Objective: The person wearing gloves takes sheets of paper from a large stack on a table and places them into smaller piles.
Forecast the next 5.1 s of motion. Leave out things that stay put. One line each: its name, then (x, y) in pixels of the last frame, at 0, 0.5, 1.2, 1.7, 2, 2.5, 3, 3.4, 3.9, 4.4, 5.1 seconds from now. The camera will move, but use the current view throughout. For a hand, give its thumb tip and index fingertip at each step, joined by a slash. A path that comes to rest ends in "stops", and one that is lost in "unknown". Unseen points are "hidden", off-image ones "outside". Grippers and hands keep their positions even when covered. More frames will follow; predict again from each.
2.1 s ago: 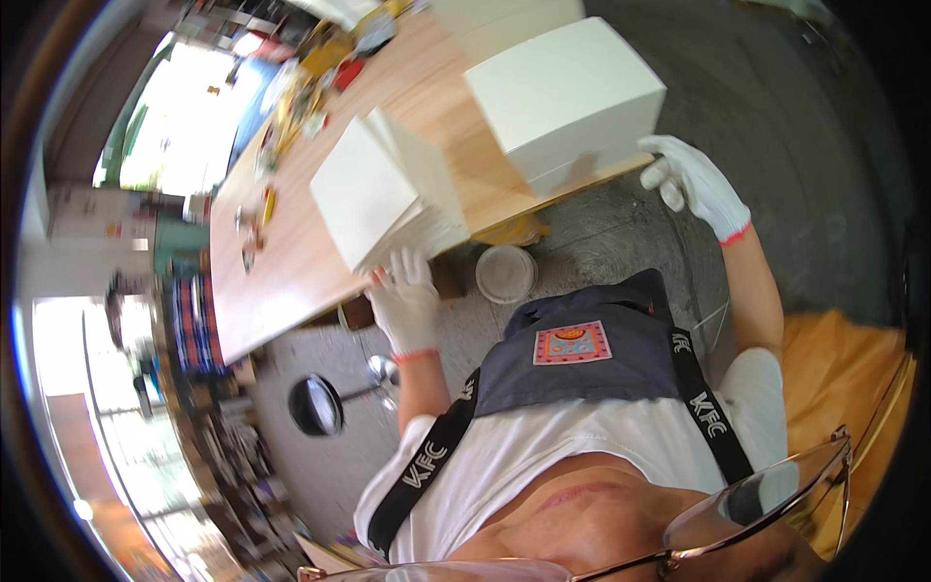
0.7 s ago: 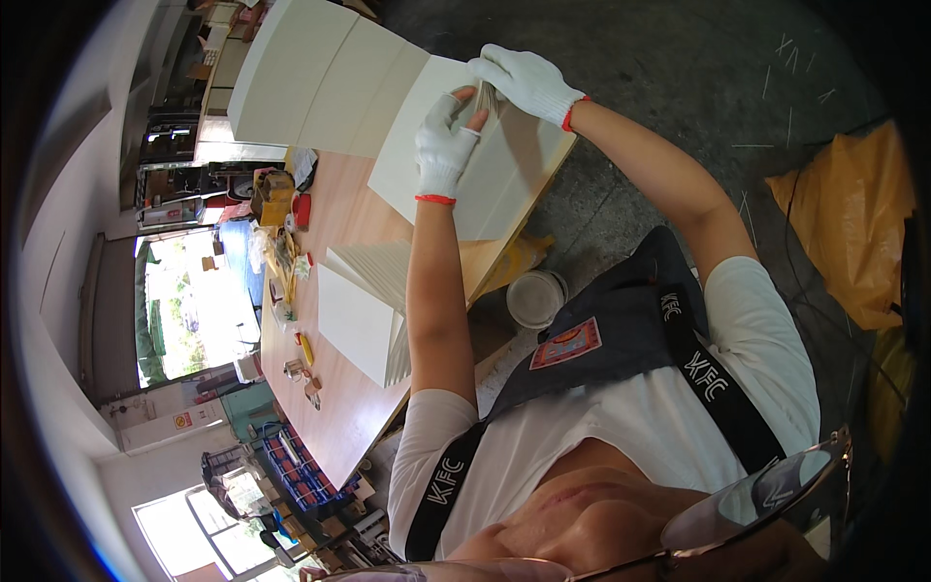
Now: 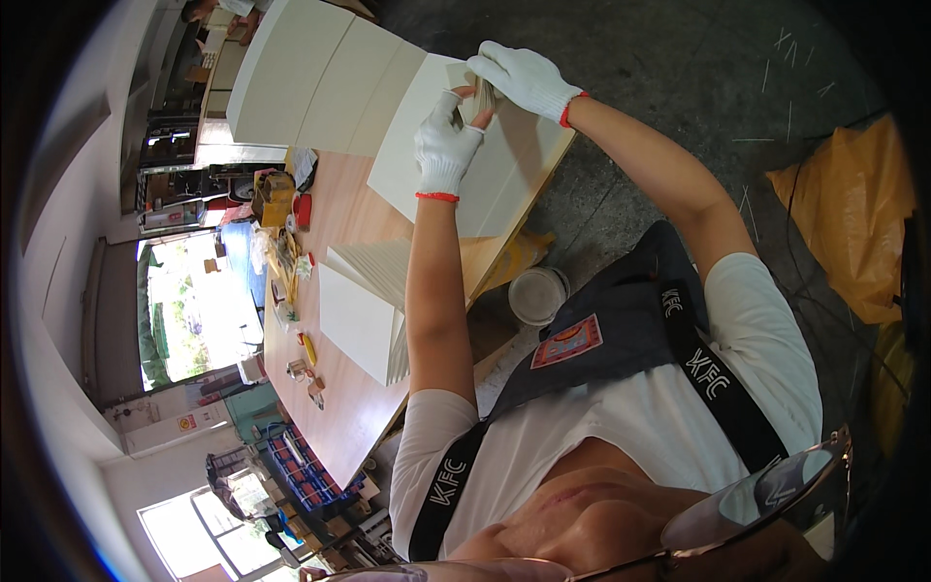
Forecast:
right hand: (475, 65)/(486, 67) (474, 67)/(486, 69) (483, 80)/(494, 68) (475, 67)/(490, 74) (475, 67)/(495, 74) (495, 89)/(514, 79) (475, 67)/(490, 73) stops

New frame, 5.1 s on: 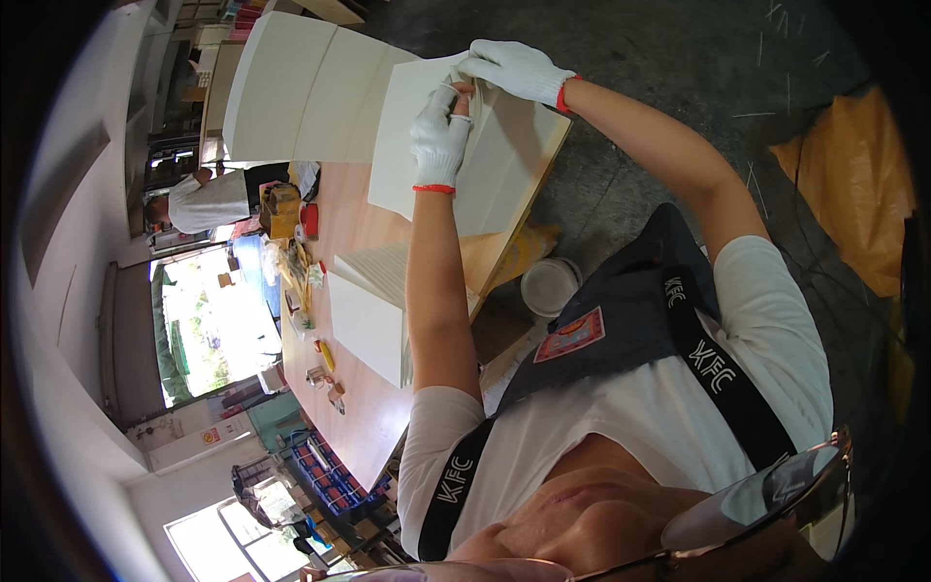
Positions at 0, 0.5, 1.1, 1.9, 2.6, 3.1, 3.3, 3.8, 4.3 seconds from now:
bundle of white paper sheets: (416, 138) (416, 139) (416, 138) (417, 141) (468, 149) (372, 276) (356, 318) (370, 320) (373, 330)
left hand: (466, 96)/(465, 89) (477, 104)/(463, 93) (463, 96)/(466, 85) (474, 104)/(461, 80) (460, 244)/(485, 208) (406, 335)/(387, 326) (385, 342)/(376, 344) (386, 347)/(386, 337) (513, 263)/(515, 258)
right hand: (468, 66)/(479, 68) (472, 64)/(482, 67) (473, 76)/(480, 64) (475, 52)/(487, 52) (533, 67)/(525, 73) (540, 86)/(530, 91) (535, 101)/(524, 108) (546, 113)/(532, 122) (525, 47)/(520, 52)

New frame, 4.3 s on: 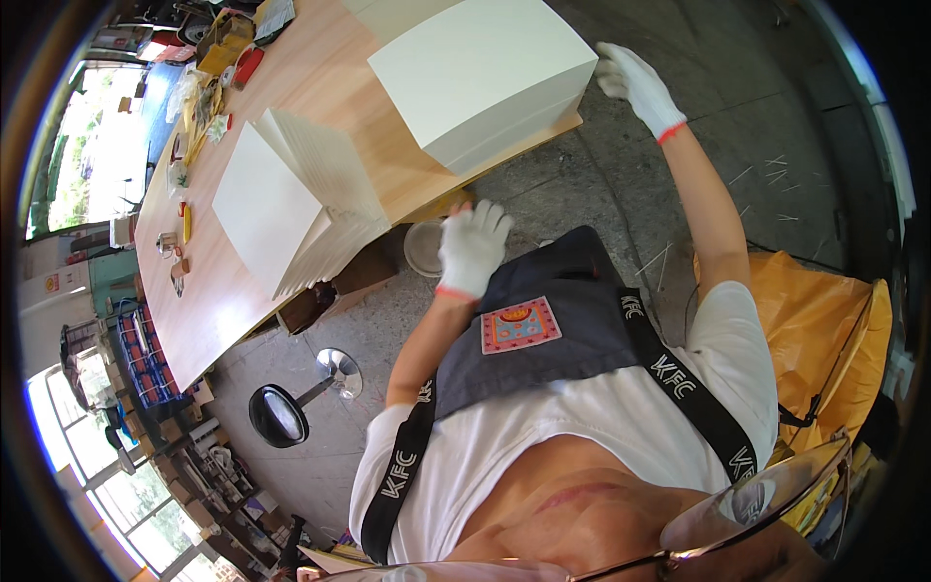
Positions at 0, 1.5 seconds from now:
left hand: (454, 210)/(459, 206) (391, 162)/(395, 150)
right hand: (613, 50)/(598, 48) (569, 66)/(564, 57)

